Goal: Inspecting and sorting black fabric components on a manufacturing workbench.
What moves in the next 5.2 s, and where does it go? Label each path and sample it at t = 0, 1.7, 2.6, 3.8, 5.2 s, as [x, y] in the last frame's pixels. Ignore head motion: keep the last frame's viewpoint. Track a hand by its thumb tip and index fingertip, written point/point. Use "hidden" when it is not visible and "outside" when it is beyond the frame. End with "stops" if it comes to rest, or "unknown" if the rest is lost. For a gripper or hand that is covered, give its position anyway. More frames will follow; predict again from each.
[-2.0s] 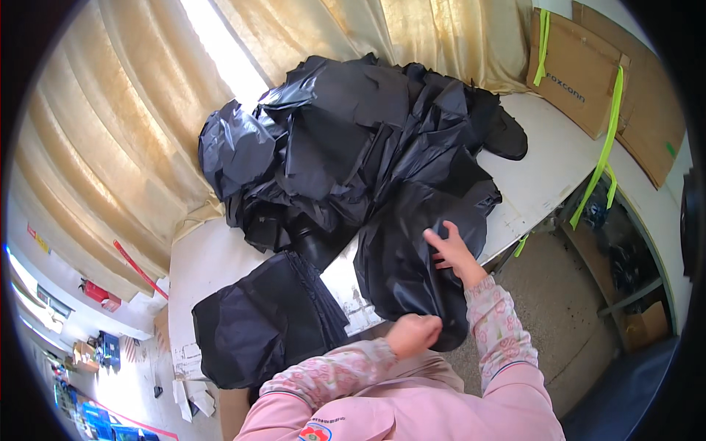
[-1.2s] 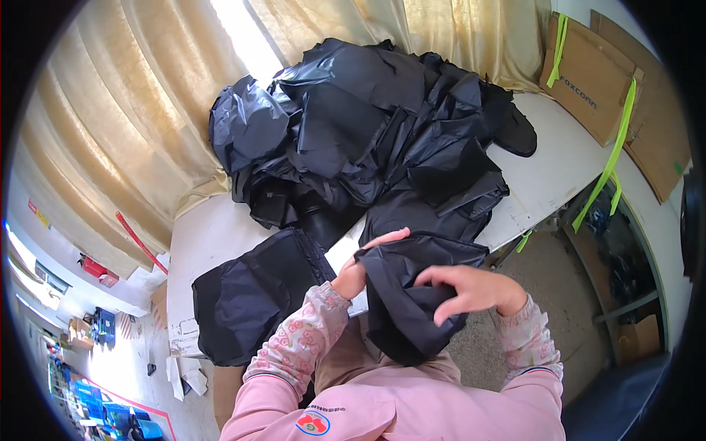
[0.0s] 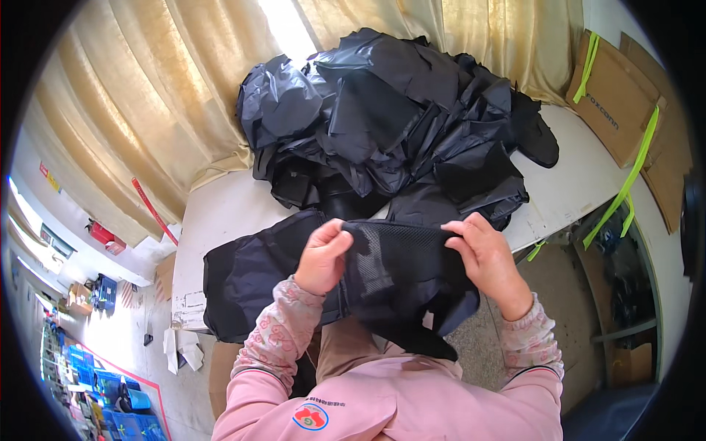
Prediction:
black fabric panel with mesh: [406, 281] [371, 278] [282, 237] [271, 279] [263, 280]
black fabric panel with mesh: [447, 198] [447, 198] [447, 198] [447, 198] [452, 242]
left hand: [355, 236]/[363, 231] [267, 262]/[292, 252] [208, 262]/[213, 257] [327, 329]/[332, 297] [412, 259]/[403, 222]
right hand: [448, 248]/[450, 232] [463, 206]/[468, 212] [251, 144]/[248, 108] [308, 201]/[315, 202] [405, 210]/[407, 188]

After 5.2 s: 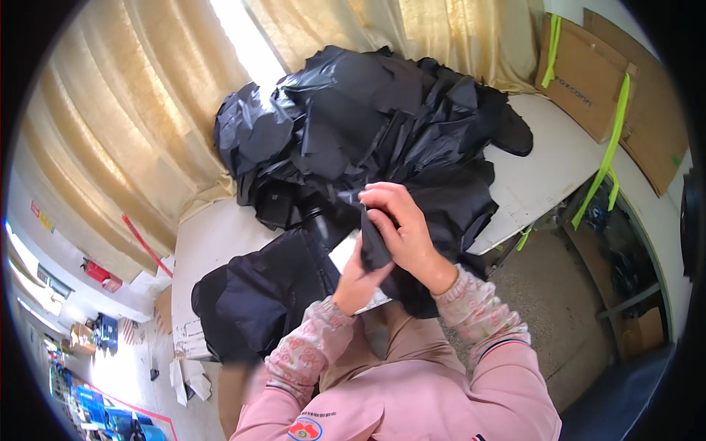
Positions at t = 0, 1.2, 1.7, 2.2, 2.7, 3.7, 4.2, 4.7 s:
black fabric panel with mesh: [425, 243] [371, 299] [372, 296] [395, 227] [389, 204] [364, 246] [265, 247] [257, 298]
left hand: [389, 264]/[377, 230] [335, 283]/[352, 264] [304, 246]/[320, 244] [346, 325]/[359, 303] [377, 263]/[393, 259] [258, 264]/[262, 262] [177, 282]/[181, 279] [315, 338]/[303, 303]
right hand: [373, 218]/[371, 198] [379, 257]/[377, 224] [393, 270]/[394, 255] [444, 158]/[442, 151] [462, 137]/[436, 130] [452, 200]/[441, 179] [282, 203]/[272, 161] [307, 289]/[313, 268]

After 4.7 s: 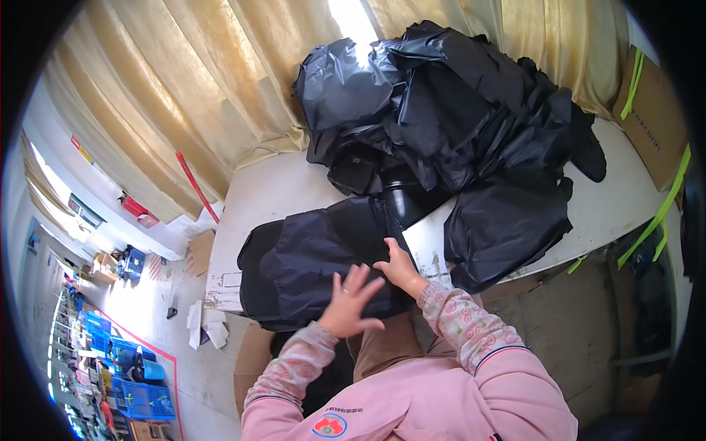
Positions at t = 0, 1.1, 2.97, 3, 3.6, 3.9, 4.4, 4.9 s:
black fabric panel with mesh: [507, 226] [507, 226] [507, 226] [507, 226] [507, 226] [512, 234] [542, 222] [490, 233]
right hand: [374, 264]/[385, 242] [389, 169]/[391, 175] [407, 185]/[411, 195] [413, 194]/[418, 202] [505, 245]/[517, 239] [534, 239]/[544, 235] [541, 185]/[534, 181] [511, 224]/[515, 187]

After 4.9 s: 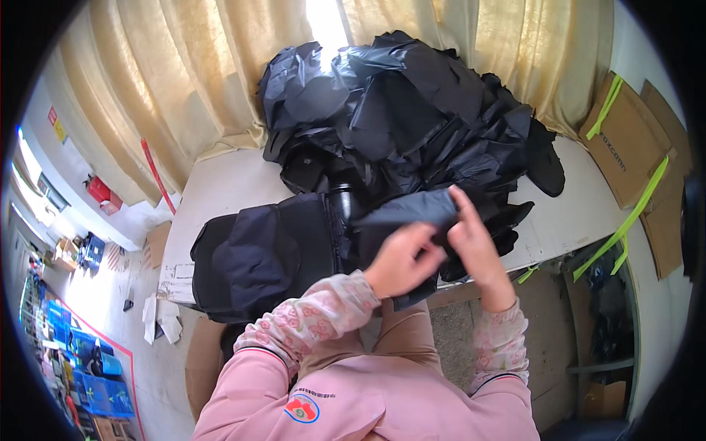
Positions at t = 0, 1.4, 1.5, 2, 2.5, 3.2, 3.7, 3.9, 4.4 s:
black fabric panel with mesh: [410, 232] [395, 311] [378, 290] [378, 279] [401, 256] [396, 200] [359, 232] [392, 251] [373, 220]
left hand: [437, 254]/[436, 233] [354, 295]/[391, 278] [347, 268]/[369, 250] [353, 227]/[362, 223] [331, 219]/[339, 216] [362, 246]/[386, 242] [279, 227]/[317, 210] [344, 253]/[373, 264] [249, 219]/[260, 218]
right hand: [447, 228]/[454, 193] [424, 261]/[424, 255] [435, 238]/[430, 226] [414, 240]/[414, 229] [443, 209]/[451, 201] [476, 165]/[465, 159] [453, 213]/[457, 216] [446, 199]/[444, 204] [480, 196]/[470, 167]

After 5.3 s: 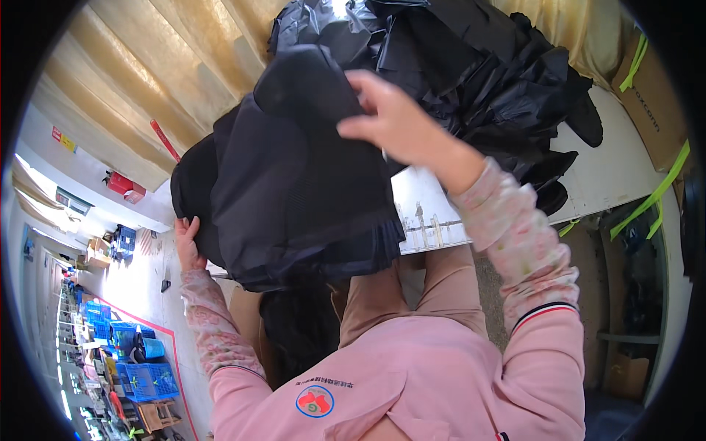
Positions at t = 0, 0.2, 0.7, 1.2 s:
black fabric panel with mesh: [292, 176] [303, 215] [299, 217] [295, 219]
left hand: [199, 217]/[191, 206] [232, 230]/[212, 216] [368, 282]/[372, 240] [366, 280]/[373, 241]
right hand: [343, 131]/[336, 91] [367, 208]/[372, 182] [358, 176]/[369, 176] [334, 154]/[336, 138]

